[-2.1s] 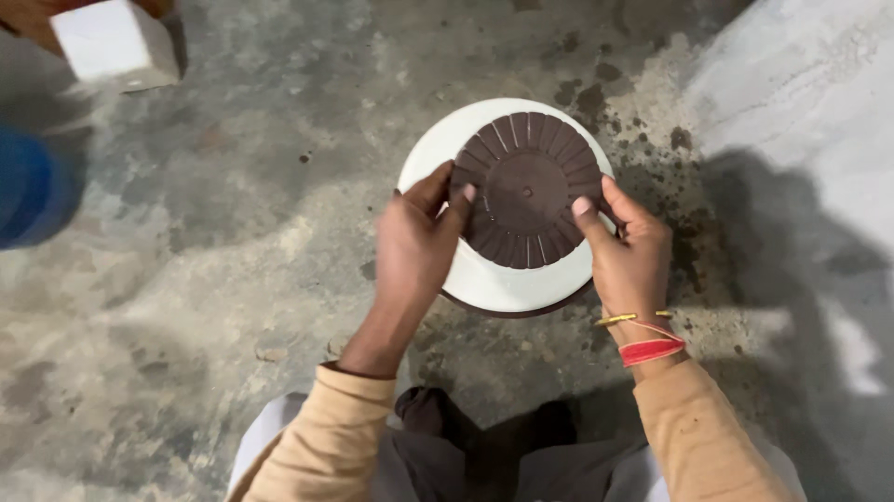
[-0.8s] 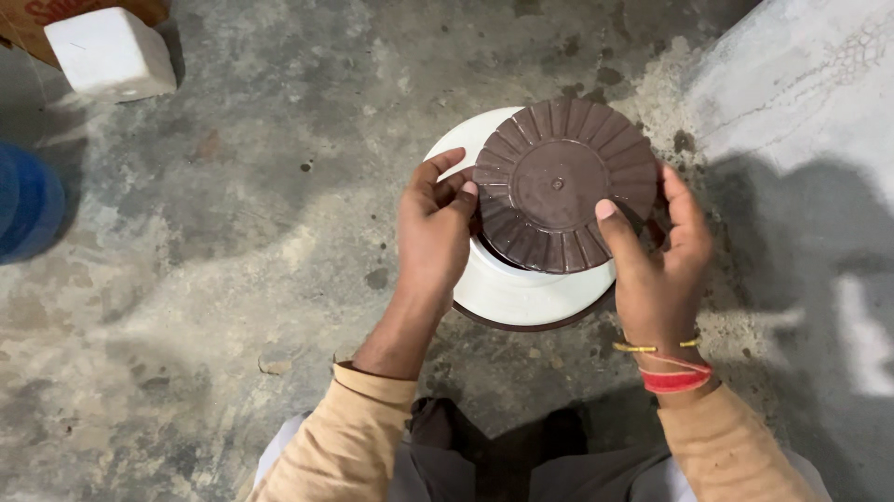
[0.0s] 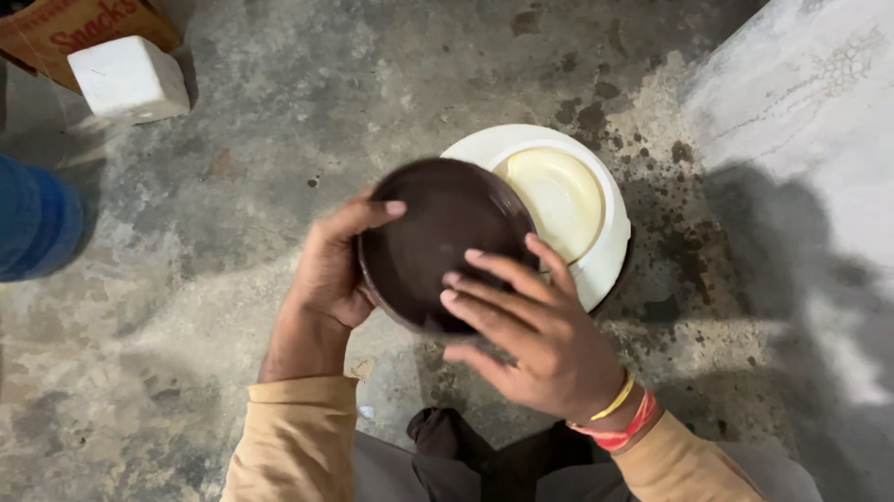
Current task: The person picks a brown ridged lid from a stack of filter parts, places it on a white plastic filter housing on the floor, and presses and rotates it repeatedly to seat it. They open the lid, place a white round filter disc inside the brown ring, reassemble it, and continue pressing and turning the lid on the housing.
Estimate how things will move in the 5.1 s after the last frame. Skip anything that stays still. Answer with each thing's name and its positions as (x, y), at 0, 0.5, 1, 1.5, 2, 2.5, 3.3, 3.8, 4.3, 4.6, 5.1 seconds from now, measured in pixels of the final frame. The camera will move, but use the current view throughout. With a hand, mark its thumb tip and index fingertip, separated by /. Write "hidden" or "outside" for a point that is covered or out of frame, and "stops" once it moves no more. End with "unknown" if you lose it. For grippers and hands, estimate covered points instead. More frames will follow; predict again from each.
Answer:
brown ridged lid: (447, 247) (395, 172) (396, 174) (504, 205) (532, 217) (535, 229) (512, 207) (523, 210) (523, 209) (541, 217) (535, 204)
white round plastic lid insert: (550, 205) (547, 205) (595, 174) (660, 136) (647, 192) (577, 194) (537, 201) (557, 204) (579, 192) (554, 212) (528, 205)
pale yellow foam disc: (555, 204) (554, 204) (601, 174) (666, 139) (648, 205) (582, 188) (643, 193) (566, 202) (584, 200) hidden hidden
left hand: (377, 204)/(408, 193) (338, 188)/(323, 121) (331, 181)/(323, 126) (429, 183)/(439, 140) (462, 182)/(482, 148) (522, 229)/(506, 152) (490, 216)/(472, 145) (496, 216)/(480, 148) (468, 174)/(477, 149) (448, 172)/(489, 153) (478, 177)/(466, 141)
right hand: (453, 357)/(448, 296) (524, 236)/(613, 176) (606, 184)/(637, 150) (706, 168)/(690, 112) (711, 213)/(689, 139) (534, 223)/(634, 133) (676, 191)/(665, 168) (571, 216)/(601, 157) (588, 213)/(638, 157) (583, 227)/(597, 217) (585, 201)/(626, 139)

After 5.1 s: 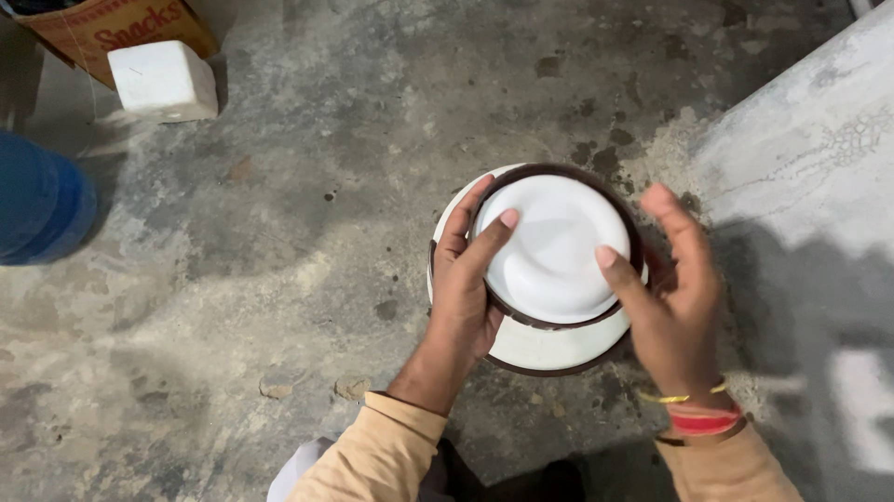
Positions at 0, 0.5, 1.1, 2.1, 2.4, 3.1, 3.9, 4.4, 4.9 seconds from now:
brown ridged lid: (557, 247) (569, 248) (582, 224) (576, 200) (574, 203) (568, 237) (554, 271) (554, 287) (564, 269)
white round plastic lid insert: (553, 248) (565, 248) (579, 218) (573, 197) (573, 200) (565, 234) (552, 273) (551, 291) (563, 268)
left hand: (506, 216)/(494, 179) (550, 258)/(514, 177) (548, 229)/(529, 204) (544, 237)/(519, 210) (540, 245)/(503, 205) (510, 216)/(492, 191) (544, 223)/(521, 217) (556, 251)/(536, 238) (538, 219)/(528, 236)
right hand: (608, 250)/(649, 194) (577, 275)/(599, 224) (597, 252)/(653, 183) (614, 246)/(607, 222) (619, 241)/(611, 223) (605, 284)/(623, 196) (628, 246)/(595, 225) (606, 258)/(584, 239) (640, 239)/(607, 210)

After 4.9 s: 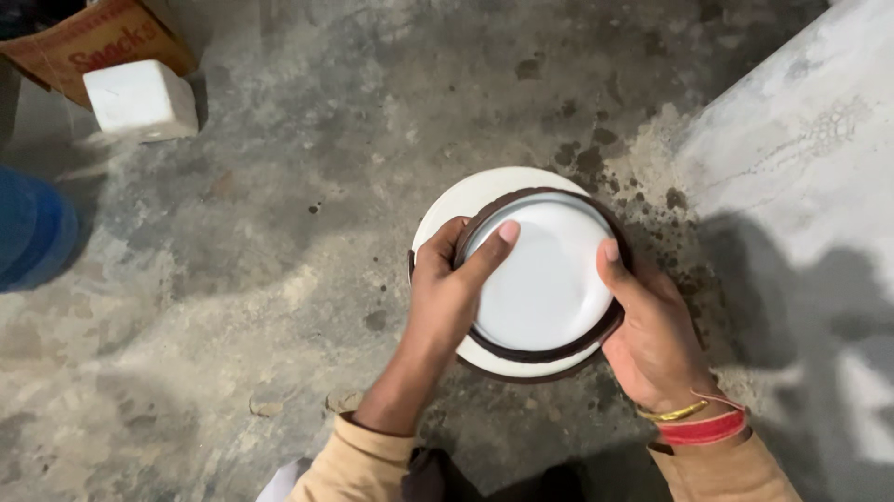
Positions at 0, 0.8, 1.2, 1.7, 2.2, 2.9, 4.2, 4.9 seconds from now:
brown ridged lid: (542, 275) (534, 280) (565, 230) (580, 290) (572, 301) (590, 279) (540, 249) (532, 253)
white round plastic lid insert: (541, 273) (533, 279) (562, 229) (557, 279) (546, 291) hidden hidden hidden
left hand: (511, 226)/(505, 242) (516, 226)/(494, 224) (549, 246)/(472, 180) (546, 253)/(556, 192) (524, 245)/(572, 208) (467, 225)/(561, 223) (407, 203)/(436, 206) (408, 200)/(437, 204)
right hand: (615, 242)/(583, 213) (584, 255)/(568, 233) (627, 259)/(643, 225) (639, 313)/(592, 204) (554, 334)/(610, 197) (551, 358)/(612, 219) (518, 322)/(502, 223) (508, 325)/(494, 229)

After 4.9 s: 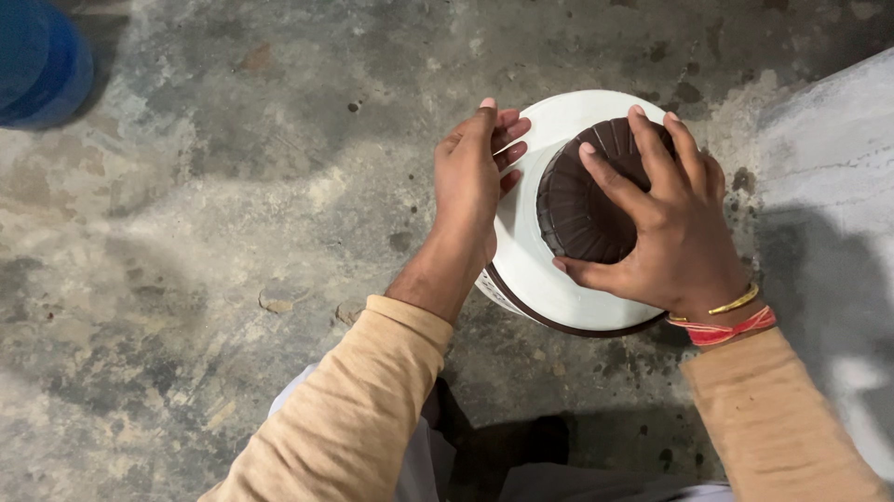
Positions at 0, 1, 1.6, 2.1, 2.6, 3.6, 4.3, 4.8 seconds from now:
brown ridged lid: (615, 194) (609, 191) (606, 196) (610, 197) (602, 197) (720, 158) (677, 226) (679, 238)
white round plastic lid insert: hidden hidden hidden hidden hidden (686, 170) (673, 220) (672, 235)
left hand: (486, 103)/(515, 118) (508, 123)/(518, 117) (518, 180)/(524, 123) (507, 164)/(530, 124) (502, 166)/(522, 131) (526, 161)/(537, 117) (615, 156)/(625, 152) (612, 173)/(624, 179)
right hand: (563, 268)/(580, 157) (540, 242)/(588, 142) (570, 274)/(588, 163) (580, 274)/(591, 163) (558, 265)/(593, 160) (742, 205)/(701, 77) (789, 209)/(757, 178) (763, 178)/(744, 169)

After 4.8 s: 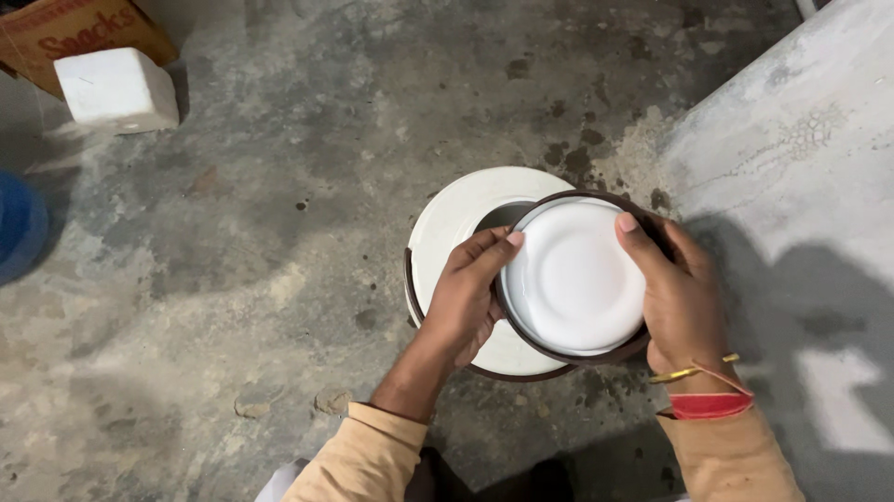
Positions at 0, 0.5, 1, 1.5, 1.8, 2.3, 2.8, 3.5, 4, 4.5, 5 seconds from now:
brown ridged lid: (583, 278) (556, 260) (533, 261) (589, 248) (590, 278) (589, 332) (568, 324) (547, 271) (545, 230) (539, 249) (549, 259)
white round plastic lid insert: (577, 276) (555, 260) (547, 251) (593, 247) (587, 276) (585, 329) (565, 324) (545, 270) (542, 228) (538, 247) (543, 287)
left hand: (515, 236)/(529, 236) (476, 213)/(542, 213) (504, 227)/(541, 203) (545, 265)/(554, 215) (536, 245)/(549, 226) (565, 269)/(569, 282) (553, 257)/(555, 273) (516, 238)/(500, 229) (477, 212)/(477, 206) (504, 222)/(487, 208) (545, 292)/(536, 222)
right hand: (626, 220)/(619, 211) (513, 322)/(525, 220) (526, 280)/(538, 204) (547, 272)/(585, 202) (595, 260)/(639, 216) (621, 260)/(597, 266) (603, 254)/(580, 252) (606, 239)/(588, 225) (592, 256)/(578, 229) (608, 255)/(587, 223) (579, 300)/(589, 244)

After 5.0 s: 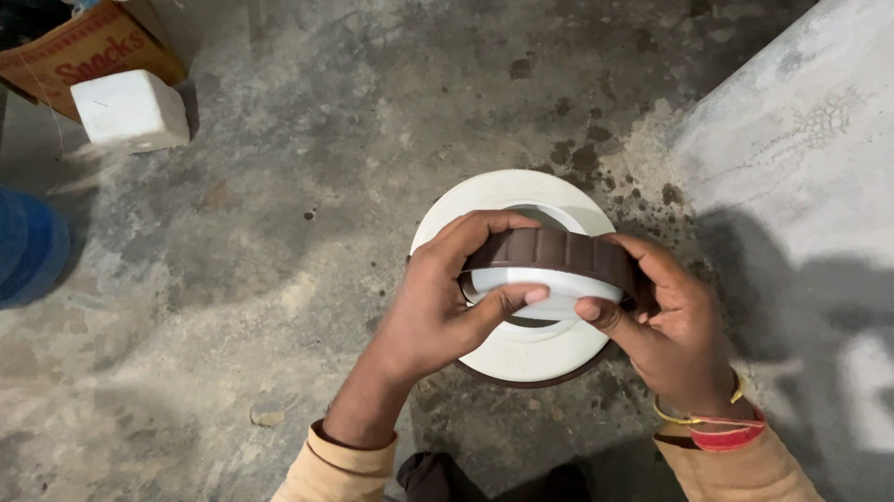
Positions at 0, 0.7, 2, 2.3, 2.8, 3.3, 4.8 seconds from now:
brown ridged lid: (549, 262) (557, 266) (526, 318) (528, 315) (524, 278) (552, 266) (578, 253)
white round plastic lid insert: (545, 291) (558, 276) (524, 320) (527, 317) (524, 278) (551, 254) hidden
left hand: (544, 297)/(532, 225) (537, 250)/(515, 218) (537, 266)/(516, 256) (533, 257)/(515, 255) (456, 217)/(479, 228) (474, 231)/(502, 211) (539, 345)/(524, 206)
right hand: (583, 303)/(592, 245) (607, 260)/(606, 217) (576, 262)/(551, 261) (576, 256)/(550, 256) (599, 264)/(577, 213) (626, 245)/(590, 226) (630, 252)/(631, 208)

